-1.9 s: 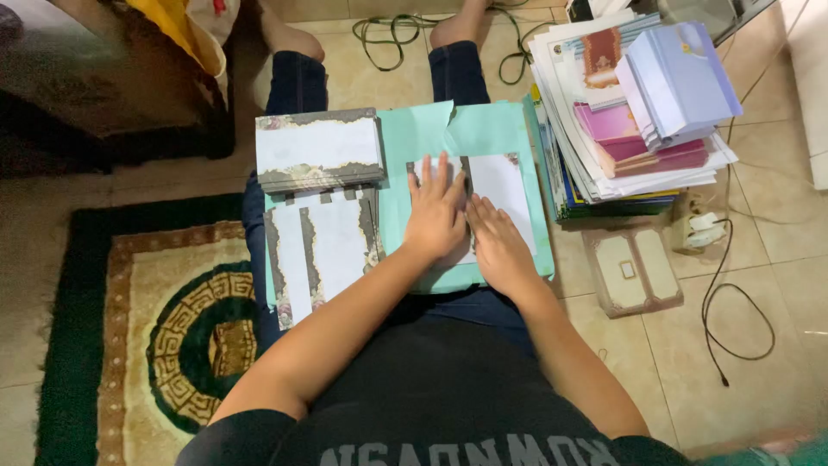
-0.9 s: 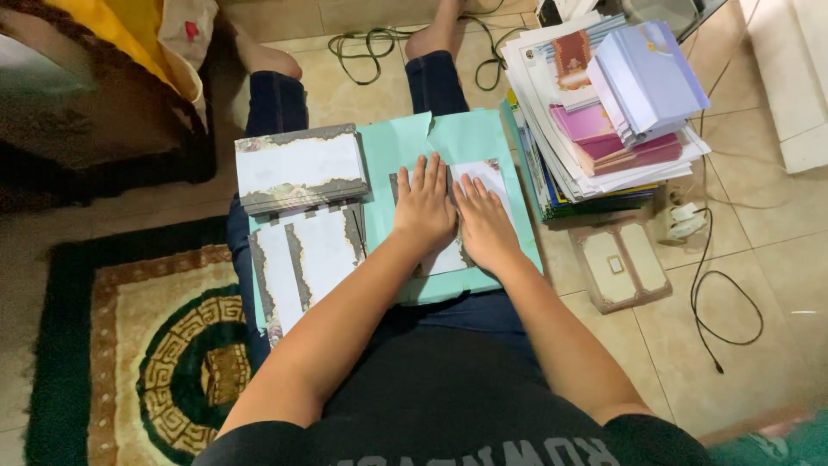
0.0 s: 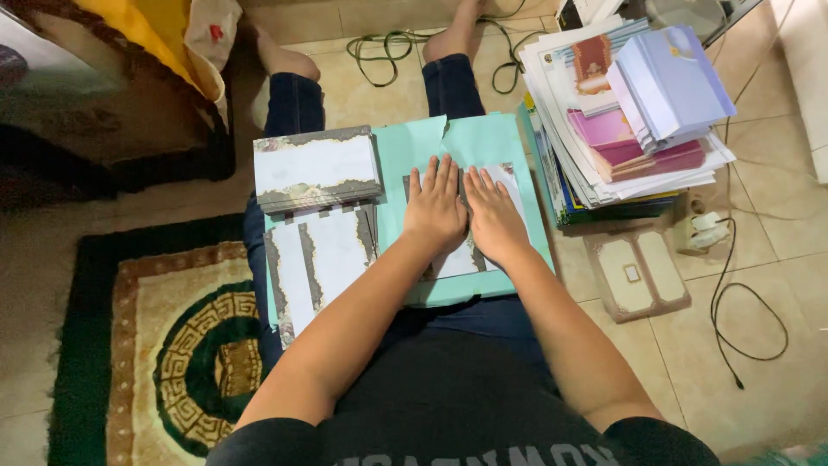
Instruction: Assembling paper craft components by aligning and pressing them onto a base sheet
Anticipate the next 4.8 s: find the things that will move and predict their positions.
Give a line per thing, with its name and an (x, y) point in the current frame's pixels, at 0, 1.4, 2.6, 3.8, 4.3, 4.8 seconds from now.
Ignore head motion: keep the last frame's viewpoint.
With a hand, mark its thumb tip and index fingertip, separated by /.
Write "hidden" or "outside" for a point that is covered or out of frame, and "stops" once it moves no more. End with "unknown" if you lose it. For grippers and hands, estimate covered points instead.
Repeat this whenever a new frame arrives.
white card with grey floral border: (444, 227) (439, 226) (428, 235) (329, 262) stops
white card with grey floral border: (492, 197) (492, 197) (492, 197) (482, 213) (466, 223) (454, 220)
left hand: (457, 201)/(453, 167) (456, 200)/(452, 167) (435, 290)/(466, 270) (482, 256)/(482, 220) (474, 217)/(474, 209) (455, 219)/(459, 211)
right hand: (476, 212)/(464, 176) (477, 225)/(469, 193) (482, 189)/(479, 167) (524, 225)/(530, 207) (482, 241)/(479, 212) (471, 241)/(461, 210)

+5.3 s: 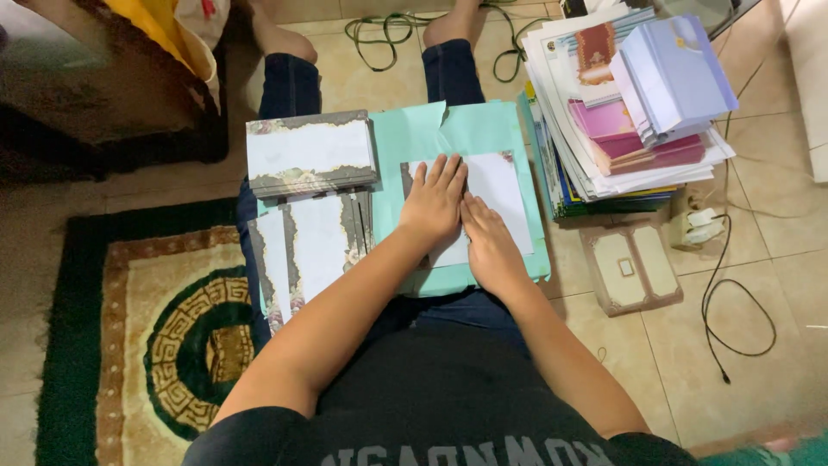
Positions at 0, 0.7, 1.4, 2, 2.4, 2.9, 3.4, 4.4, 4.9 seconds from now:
white card with grey floral border: (437, 214) (437, 214) (439, 216) (439, 214) (436, 216) (441, 215) (438, 218) (432, 239) (389, 240)
left hand: (459, 199)/(463, 168) (457, 197)/(456, 164) (456, 190)/(460, 159) (454, 190)/(452, 159) (457, 195)/(458, 164) (459, 202)/(459, 170) (460, 186)/(462, 155) (466, 300)/(473, 241) (410, 308)/(444, 278)
right hand: (477, 239)/(462, 203) (479, 217)/(468, 185) (476, 215)/(467, 183) (479, 226)/(461, 194) (476, 213)/(464, 182) (469, 188)/(463, 157) (478, 230)/(471, 197) (489, 227)/(481, 206) (481, 231)/(499, 200)

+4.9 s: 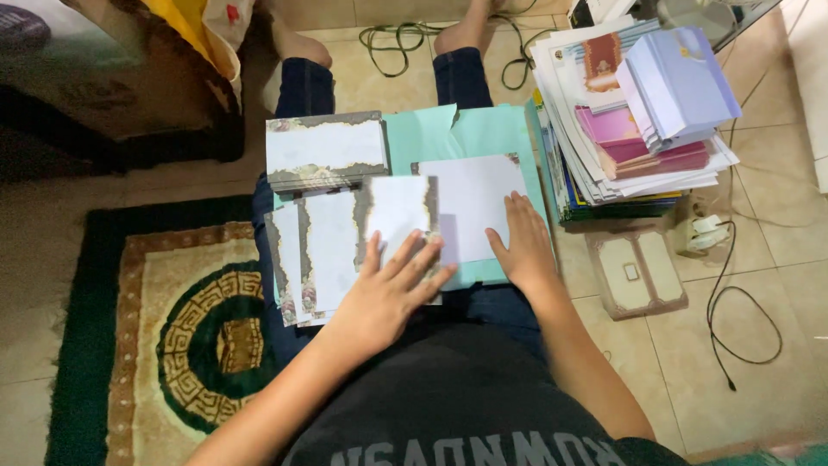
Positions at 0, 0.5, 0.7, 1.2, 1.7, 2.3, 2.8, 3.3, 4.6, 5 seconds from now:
white card with grey floral border: (399, 236) (331, 250) stops
white card with grey floral border: (471, 208) (471, 208) (472, 210) (454, 247) (446, 225) (439, 226) stops
left hand: (418, 298)/(451, 270) (405, 295)/(409, 259) (448, 235)/(453, 215) (453, 176)/(432, 176) (450, 203)/(434, 147) (462, 211)/(462, 178) (463, 208)/(467, 178) (461, 206)/(462, 177) (464, 233)/(457, 197) (464, 231)/(455, 194)
right hand: (487, 230)/(506, 200) (494, 235)/(543, 198) (518, 224)/(533, 191) (482, 238)/(474, 229) (479, 244)/(469, 224) (475, 226)/(466, 194) (478, 230)/(468, 196) (474, 213)/(465, 179) (470, 199)/(460, 170) (481, 246)/(465, 216)

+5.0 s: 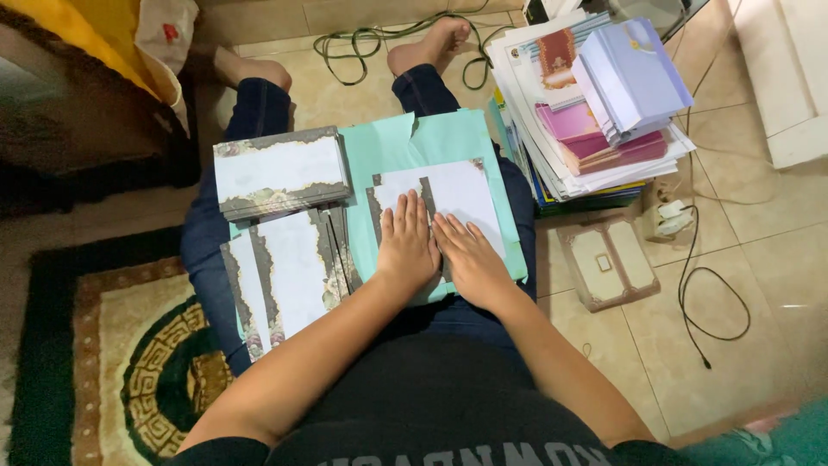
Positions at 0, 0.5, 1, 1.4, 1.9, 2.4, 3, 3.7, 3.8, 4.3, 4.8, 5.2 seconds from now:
white card with grey floral border: (408, 234) (409, 237) (408, 236) (409, 240) (408, 237) (409, 254) (295, 280) stops
white card with grey floral border: (453, 205) (453, 205) (453, 205) (453, 205) (453, 205) (453, 205) (453, 205) (440, 226) (437, 226) (413, 230) (411, 231) (406, 230)
left hand: (433, 241)/(421, 204) (430, 247)/(418, 204) (429, 247)/(417, 203) (430, 215)/(427, 180) (437, 256)/(427, 218) (436, 330)/(448, 254) (328, 341)/(352, 306) (437, 252)/(432, 214) (438, 254)/(438, 219) (405, 237)/(410, 201) (435, 216)/(441, 181) (429, 212)/(428, 177)
right hand: (452, 256)/(432, 226) (443, 229)/(423, 198) (436, 213)/(425, 181) (450, 258)/(440, 227) (432, 211)/(422, 178) (441, 203)/(435, 183) (444, 207)/(438, 202) (459, 246)/(496, 206) (469, 236)/(496, 210) (440, 251)/(431, 233) (457, 256)/(435, 231) (451, 222)/(435, 188)

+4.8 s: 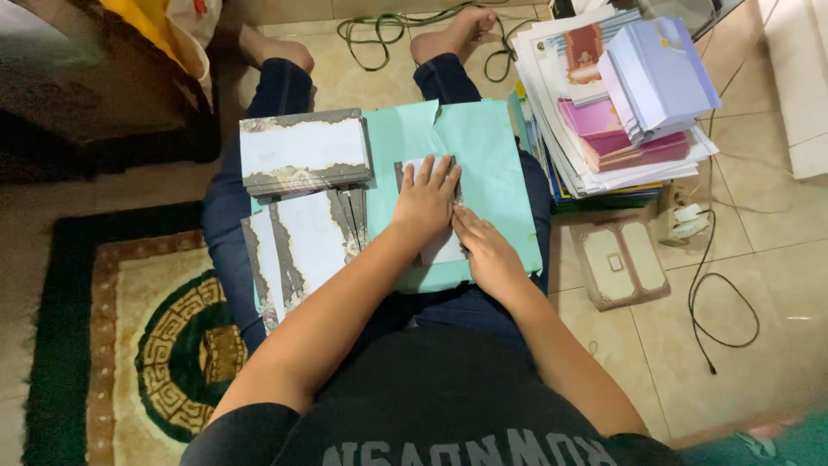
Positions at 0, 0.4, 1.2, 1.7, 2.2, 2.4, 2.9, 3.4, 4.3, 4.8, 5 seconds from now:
white card with grey floral border: (431, 212) (421, 211) (428, 209) (430, 207) (415, 210) (415, 208) (404, 243) (147, 295) hidden hidden hidden
stack of folded grey-bordered cards: (305, 256) (305, 256) (305, 256) (305, 256) (305, 256) (305, 256) (305, 256) (307, 259) (221, 289) (304, 227) (349, 220)
left hand: (451, 203)/(459, 168) (445, 198)/(446, 163) (443, 177)/(451, 145) (446, 183)/(443, 152) (468, 253)/(451, 210) (476, 268)/(454, 209) (445, 285)/(453, 255) (259, 264)/(241, 250) (210, 317)/(210, 317) (323, 262)/(325, 254) (288, 256)/(265, 225)
right hand: (471, 243)/(451, 216) (467, 209)/(453, 175) (474, 240)/(463, 202) (468, 209)/(455, 177) (456, 182)/(445, 147) (468, 207)/(458, 173) (486, 221)/(474, 232) (367, 251)/(375, 224) (299, 291)/(304, 244) (367, 246)/(358, 236) (404, 229)/(401, 229)

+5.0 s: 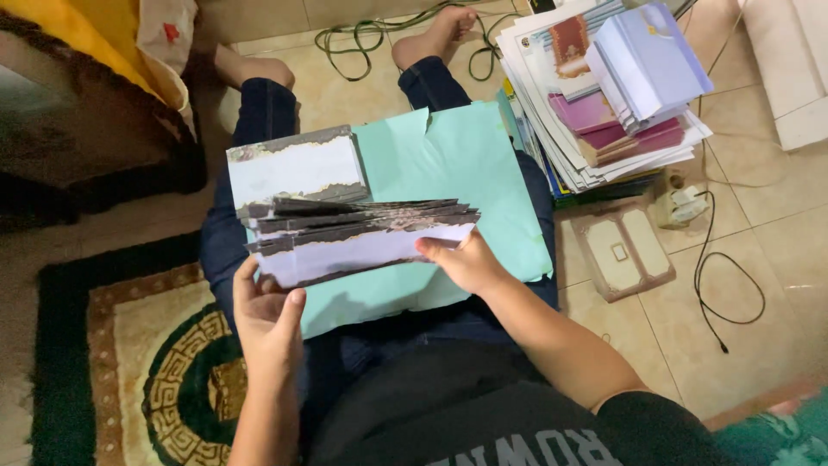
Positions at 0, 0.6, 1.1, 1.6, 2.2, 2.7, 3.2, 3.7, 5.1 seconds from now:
stack of folded grey-bordered cards: (360, 242) (384, 250) (385, 243) (390, 251) (388, 242) (387, 244) (389, 247) (389, 249) (386, 254)
left hand: (304, 289)/(276, 259) (360, 269)/(332, 248) (354, 270)/(344, 229) (357, 269)/(339, 263) (354, 262)/(345, 262) (358, 257)/(349, 260) (361, 264)/(351, 261) (366, 265)/(355, 257) (344, 265)/(344, 261)
right hand: (418, 246)/(413, 245) (427, 248)/(428, 227) (439, 243)/(413, 220) (434, 248)/(426, 236) (427, 240)/(426, 199) (363, 252)/(364, 248) (426, 234)/(426, 231) (438, 237)/(425, 224) (401, 245)/(393, 244)

